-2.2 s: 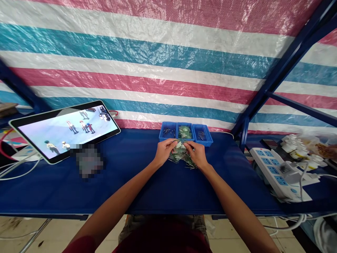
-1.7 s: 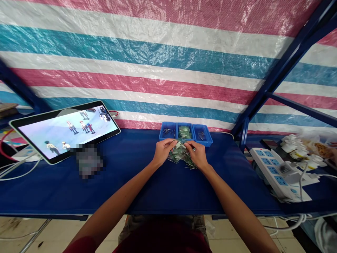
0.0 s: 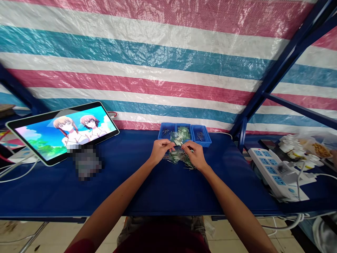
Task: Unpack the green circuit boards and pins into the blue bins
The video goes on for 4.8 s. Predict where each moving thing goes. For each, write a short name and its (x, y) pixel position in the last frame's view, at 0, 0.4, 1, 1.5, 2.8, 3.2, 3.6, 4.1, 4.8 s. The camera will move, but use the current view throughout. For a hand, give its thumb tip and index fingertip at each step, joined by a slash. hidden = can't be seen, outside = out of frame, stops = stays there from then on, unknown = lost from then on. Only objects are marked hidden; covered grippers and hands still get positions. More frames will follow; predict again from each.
clear plastic bag of green circuit boards: (177, 143) (178, 142) (179, 150) (179, 149) (174, 155) stops
left hand: (175, 144)/(174, 149) (175, 142)/(174, 149) (176, 143)/(173, 148) (175, 141)/(175, 146) (172, 143)/(173, 146) (172, 143)/(173, 146) (172, 143)/(173, 146) (172, 143)/(173, 146) (173, 142)/(174, 140)
right hand: (183, 145)/(183, 152) (183, 146)/(182, 151) (183, 145)/(183, 149) (185, 143)/(184, 146) (181, 153)/(179, 153) (181, 154)/(180, 155) (180, 154)/(180, 155) (179, 149)/(178, 151) (185, 141)/(185, 142)

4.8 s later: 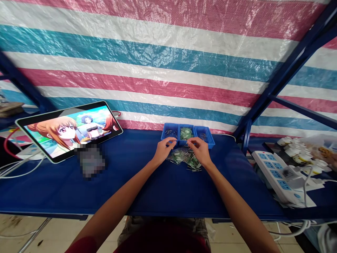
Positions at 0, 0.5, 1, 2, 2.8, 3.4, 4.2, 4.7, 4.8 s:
left hand: (176, 142)/(177, 141) (179, 145)/(179, 146) (180, 147)/(180, 147) (179, 146)/(180, 146) (179, 145)/(179, 148) (180, 146)/(179, 149) (180, 146)/(179, 149) (182, 147)/(180, 148) (182, 146)/(181, 147)
right hand: (188, 142)/(188, 142) (190, 145)/(190, 144) (188, 146)/(188, 145) (187, 146)/(187, 146) (186, 147)/(186, 147) (187, 146)/(185, 147) (186, 147)/(184, 148) stops

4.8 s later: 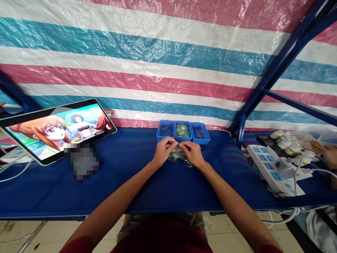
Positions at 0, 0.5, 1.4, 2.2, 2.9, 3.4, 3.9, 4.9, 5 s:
right hand: (181, 145)/(178, 147) (186, 141)/(183, 143) (181, 145)/(180, 146) (182, 144)/(180, 148) (185, 141)/(182, 146) (183, 142)/(181, 147) (178, 148)/(177, 148) (181, 144)/(180, 147) (181, 144)/(180, 148)

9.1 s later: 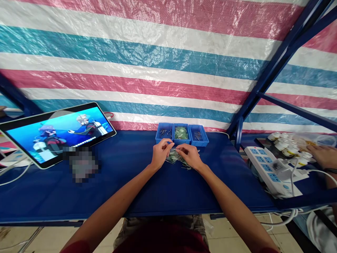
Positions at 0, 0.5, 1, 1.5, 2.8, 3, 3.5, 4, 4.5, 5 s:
left hand: (173, 144)/(172, 144) (176, 146)/(176, 145) (174, 144)/(173, 149) (173, 144)/(169, 153) (176, 147)/(174, 144) (177, 147)/(174, 145) (177, 146)/(176, 146) (173, 142)/(172, 144) (173, 142)/(174, 141) (173, 143)/(174, 140)

